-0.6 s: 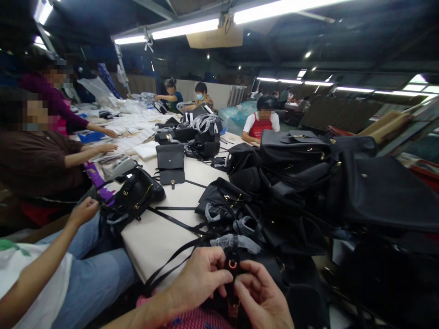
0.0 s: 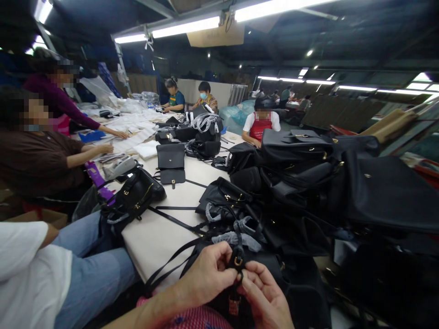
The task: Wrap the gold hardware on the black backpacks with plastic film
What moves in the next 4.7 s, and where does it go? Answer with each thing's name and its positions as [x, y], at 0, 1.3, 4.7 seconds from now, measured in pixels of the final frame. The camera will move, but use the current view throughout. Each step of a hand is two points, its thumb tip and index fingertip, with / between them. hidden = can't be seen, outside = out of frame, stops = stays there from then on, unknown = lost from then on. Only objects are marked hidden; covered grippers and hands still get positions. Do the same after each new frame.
black backpack with gold clasp and wrapped handle: [237, 281] [236, 283] [231, 275]
left hand: [234, 275]/[231, 270] [229, 290]/[232, 268] [234, 242]/[230, 244]
right hand: [244, 276]/[247, 268] [232, 279]/[239, 278] [225, 322]/[228, 324]

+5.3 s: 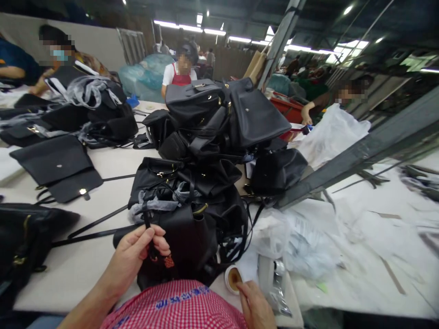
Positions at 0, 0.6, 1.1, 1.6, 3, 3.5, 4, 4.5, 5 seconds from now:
black backpack with gold clasp and wrapped handle: [171, 249] [177, 243] [172, 249] [140, 282] [139, 267] [134, 275] [134, 273] [124, 282] [128, 277]
small sheet of translucent plastic film: [251, 267] [251, 267] [254, 269] [177, 267] [142, 278] [119, 290] [117, 288] [101, 306] [108, 294]
left hand: [157, 229]/[163, 233] [160, 228]/[164, 230] [155, 238]/[154, 238] [137, 251]/[137, 252] [126, 262]/[128, 269] [114, 273]/[124, 272] [128, 281]/[127, 266] [119, 306]/[126, 263] [121, 294]/[122, 271]
right hand: [240, 291]/[232, 284] [240, 287]/[238, 283] [257, 269]/[255, 271] [175, 255]/[174, 247] [148, 248]/[155, 234] [129, 251]/[136, 246] [126, 250]/[136, 240] [111, 267]/[123, 256] [118, 259]/[129, 249]

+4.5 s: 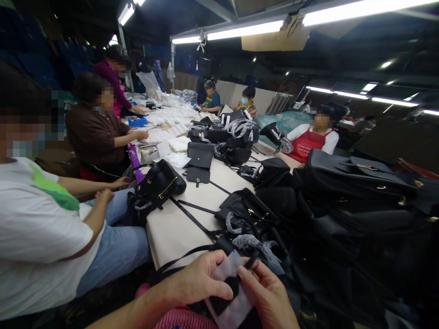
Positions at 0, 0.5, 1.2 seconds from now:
left hand: [230, 304]/[238, 272] [231, 294]/[227, 271] [227, 285]/[233, 289]

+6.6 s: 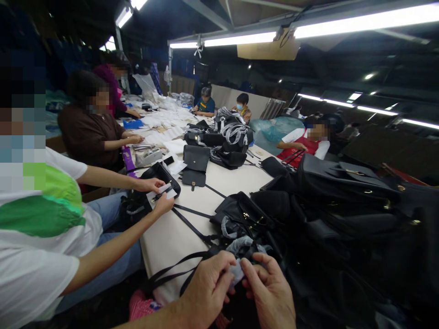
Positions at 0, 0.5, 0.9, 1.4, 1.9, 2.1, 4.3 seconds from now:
black backpack with gold clasp and wrapped handle: [230, 288] [231, 290] [231, 294] [233, 299] [239, 298] [239, 297] [248, 293]
small sheet of translucent plastic film: [236, 274] [233, 276] [233, 276] [234, 283] [243, 279] [243, 278] [251, 273]
left hand: [235, 274]/[237, 271] [232, 269]/[237, 273] [238, 279]/[234, 273] [239, 278]/[237, 280] [244, 276]/[241, 280] [245, 278]/[241, 281] [253, 271]/[251, 280]
right hand: [244, 260]/[250, 257] [242, 269]/[250, 259] [241, 273]/[249, 260] [243, 273]/[249, 258] [247, 279]/[251, 280] [247, 277]/[253, 268] [266, 288]/[269, 312]

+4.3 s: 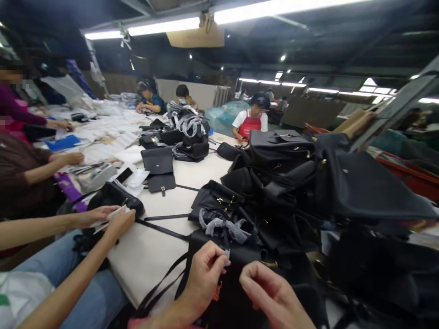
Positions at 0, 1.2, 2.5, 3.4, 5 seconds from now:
black backpack with gold clasp and wrapped handle: [226, 279] [213, 273] [207, 281] [209, 277] [218, 273]
small sheet of translucent plastic film: [226, 259] [219, 259] [214, 265] [211, 266] [205, 269]
left hand: [227, 255]/[227, 265] [216, 261]/[220, 258] [210, 270]/[205, 265] [210, 257]/[206, 265] [182, 305]/[194, 306]
right hand: [235, 269]/[243, 289] [218, 257]/[221, 267] [208, 269]/[209, 274] [205, 265]/[209, 278] [221, 220]/[224, 204]

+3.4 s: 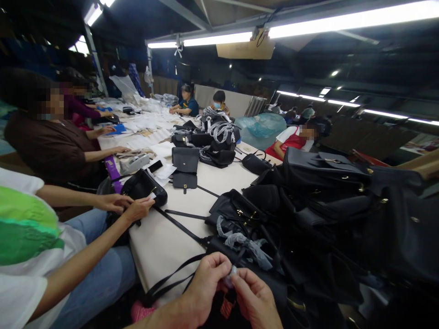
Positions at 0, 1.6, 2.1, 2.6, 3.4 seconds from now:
black backpack with gold clasp and wrapped handle: [232, 285] [235, 284] [235, 248] [229, 250] [238, 258]
small sheet of translucent plastic film: [231, 275] [223, 275] [273, 228] hidden hidden
left hand: [234, 265]/[229, 272] [197, 302]/[207, 308] [194, 232]/[196, 219] [211, 247]/[212, 246] [205, 249]/[204, 249]
right hand: [231, 271]/[230, 286] [251, 232]/[252, 216] [304, 199]/[287, 187] [319, 226]/[272, 198] [361, 286]/[279, 218]

